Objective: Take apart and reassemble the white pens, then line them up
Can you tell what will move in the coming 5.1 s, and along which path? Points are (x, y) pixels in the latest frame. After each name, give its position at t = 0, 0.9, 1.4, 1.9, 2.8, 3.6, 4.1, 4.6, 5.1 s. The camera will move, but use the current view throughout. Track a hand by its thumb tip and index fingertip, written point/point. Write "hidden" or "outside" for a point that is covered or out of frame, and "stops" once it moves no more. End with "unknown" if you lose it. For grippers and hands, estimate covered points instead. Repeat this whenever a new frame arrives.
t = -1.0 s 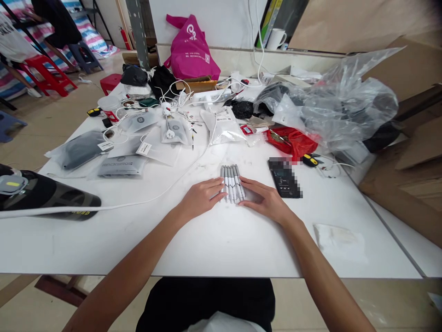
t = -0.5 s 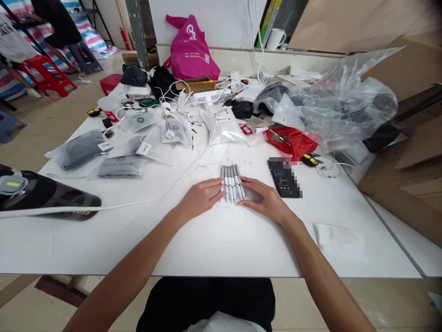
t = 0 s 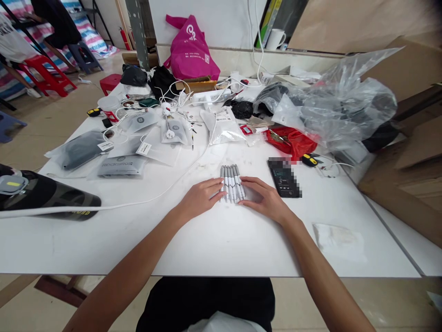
white pen with grey grip: (223, 184) (223, 184) (223, 184) (219, 185) (210, 162) (206, 156) (221, 164) (213, 156) (211, 155)
left hand: (225, 194)/(227, 188) (214, 178)/(214, 176) (223, 195)/(215, 198) (216, 197)/(211, 197) (210, 172)/(206, 179) (213, 170)/(211, 173) (221, 180)/(219, 181) (213, 172)/(211, 174) (211, 170)/(211, 172)
right hand: (241, 203)/(239, 184) (267, 180)/(266, 182) (252, 160)/(266, 175) unknown

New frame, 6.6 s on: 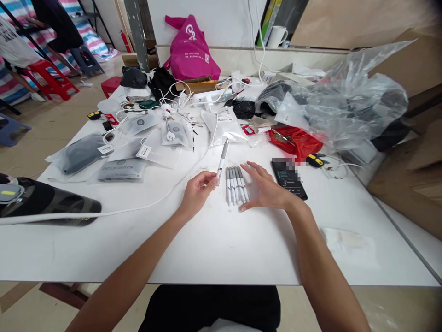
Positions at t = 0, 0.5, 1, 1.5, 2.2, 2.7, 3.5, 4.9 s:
white pen with grey grip: (222, 162) (222, 163) (221, 164) (221, 180) (219, 182) (219, 180) (205, 187) (219, 191)
left hand: (218, 178)/(218, 179) (220, 178)/(218, 179) (221, 179)/(219, 180) (232, 196)/(223, 196) (214, 175)/(214, 172) (209, 171)/(211, 174) (198, 164)/(203, 169) (228, 174)/(220, 173)

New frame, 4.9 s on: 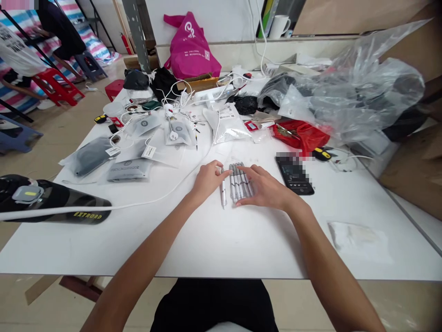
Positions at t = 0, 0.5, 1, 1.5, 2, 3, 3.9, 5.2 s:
left hand: (232, 171)/(224, 170) (237, 187)/(231, 171) (235, 207)/(237, 186) stops
right hand: (236, 205)/(236, 168) (241, 195)/(242, 172) (241, 195)/(241, 176) (243, 207)/(239, 167) (241, 204)/(239, 167) (246, 206)/(242, 169) (247, 205)/(243, 170) (247, 200)/(244, 171)

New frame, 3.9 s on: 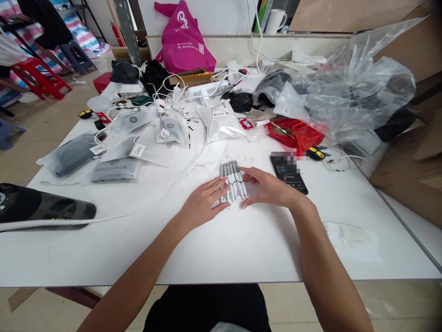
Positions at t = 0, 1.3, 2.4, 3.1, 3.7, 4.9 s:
white pen with grey grip: (222, 183) (222, 183) (222, 183) (218, 180) (214, 164) (194, 175)
left hand: (229, 205)/(233, 187) (229, 205)/(232, 187) (209, 182)/(197, 195) (221, 181)/(214, 187) (219, 165)/(212, 170) (186, 159)/(188, 161)

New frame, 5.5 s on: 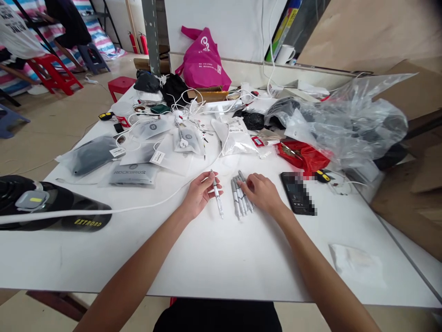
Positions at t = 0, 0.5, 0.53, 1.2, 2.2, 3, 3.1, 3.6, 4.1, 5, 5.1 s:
white pen with grey grip: (217, 194) (215, 189) (215, 189) (224, 187) (228, 185) (223, 182) (223, 182) (225, 183) (230, 189) stops
white pen with grey grip: (247, 191) (239, 201) (246, 201) stops
left hand: (216, 174)/(217, 176) (212, 171)/(210, 176) (211, 170)/(209, 176) (219, 176)/(211, 178) (225, 180)/(217, 185) (220, 176)/(215, 179) (221, 177)/(215, 180) (224, 180)/(218, 180) (233, 190)/(227, 187) stops
right hand: (240, 182)/(249, 189) (235, 185)/(243, 194) (235, 184)/(243, 193) (232, 193)/(227, 192) (234, 190)/(230, 188) (237, 188)/(232, 184) (238, 188)/(233, 184) (236, 190)/(232, 186) (232, 193)/(232, 190) (232, 193)/(228, 190) (231, 193)/(229, 188)

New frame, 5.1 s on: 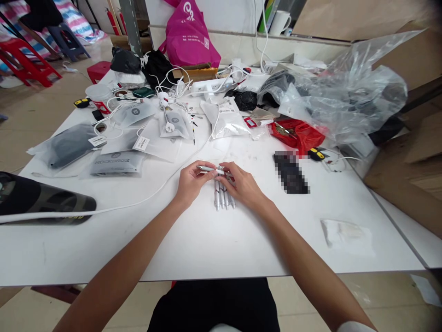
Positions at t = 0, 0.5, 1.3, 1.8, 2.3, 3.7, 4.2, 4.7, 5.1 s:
white pen with grey grip: (216, 171) (217, 170) (214, 169) (208, 168) (209, 168) (208, 187) (217, 167) (216, 164) (214, 163)
left hand: (219, 172)/(214, 168) (216, 170)/(209, 163) (213, 168)/(211, 160) (208, 165)/(215, 155) (210, 164)/(214, 154) (210, 186)/(212, 175) (217, 166)/(214, 162) (214, 164)/(214, 160) (204, 156)/(206, 155)
right hand: (221, 176)/(219, 172) (221, 177)/(220, 174) (221, 177)/(220, 178) (210, 198)/(201, 191) (209, 198)/(200, 191) (229, 169)/(232, 162) (232, 166)/(232, 162) (226, 174)/(224, 164) (226, 173)/(227, 166)

